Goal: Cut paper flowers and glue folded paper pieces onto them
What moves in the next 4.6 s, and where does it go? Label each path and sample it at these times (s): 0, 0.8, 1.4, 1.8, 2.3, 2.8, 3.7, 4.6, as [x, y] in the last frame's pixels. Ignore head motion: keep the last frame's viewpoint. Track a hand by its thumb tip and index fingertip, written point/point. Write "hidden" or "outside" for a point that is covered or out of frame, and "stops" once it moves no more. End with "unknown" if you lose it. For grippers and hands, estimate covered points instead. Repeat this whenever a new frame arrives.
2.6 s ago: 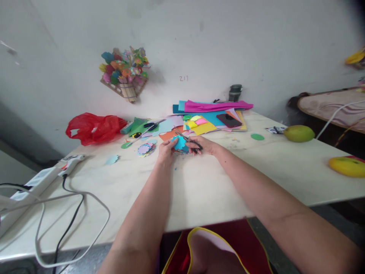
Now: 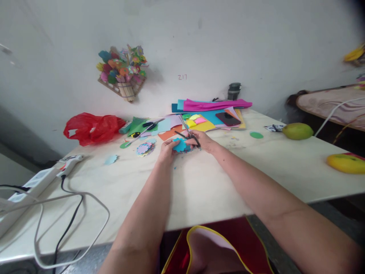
right hand: [185, 142]/[187, 138] [183, 144]/[185, 141] [186, 146]/[189, 148] [185, 146]/[188, 148] [185, 146]/[189, 148] [186, 144]/[186, 142] [187, 146]/[188, 146] [189, 146]/[191, 148]

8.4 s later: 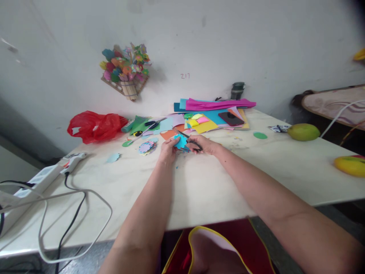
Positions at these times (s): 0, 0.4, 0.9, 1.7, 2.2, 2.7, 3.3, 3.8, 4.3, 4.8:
left hand: [181, 138]/[175, 142] [181, 139]/[179, 141] [187, 143]/[184, 144] [181, 138]/[180, 137] [180, 137]/[178, 137] stops
right hand: [184, 147]/[188, 146] [188, 140]/[191, 142] [190, 139]/[189, 133] [186, 141]/[188, 144] [185, 143]/[189, 146] stops

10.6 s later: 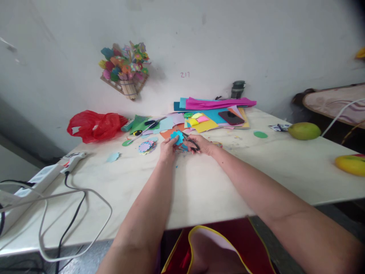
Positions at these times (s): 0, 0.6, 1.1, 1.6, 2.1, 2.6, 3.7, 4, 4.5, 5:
right hand: [182, 144]/[186, 145] [181, 144]/[186, 145] [181, 144]/[186, 144] [186, 144]/[190, 146] [191, 143]/[195, 146] [193, 146]/[198, 148] [193, 147]/[197, 148] stops

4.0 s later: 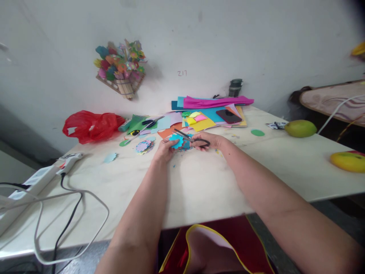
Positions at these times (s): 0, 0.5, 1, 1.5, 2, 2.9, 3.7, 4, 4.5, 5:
right hand: [190, 146]/[194, 147] [190, 146]/[193, 147] [189, 147]/[192, 147] [189, 143]/[193, 145] [184, 144]/[189, 146] [181, 142]/[185, 145] [181, 142]/[185, 144] [181, 142]/[186, 145] [186, 143]/[190, 145] [186, 144]/[191, 146]

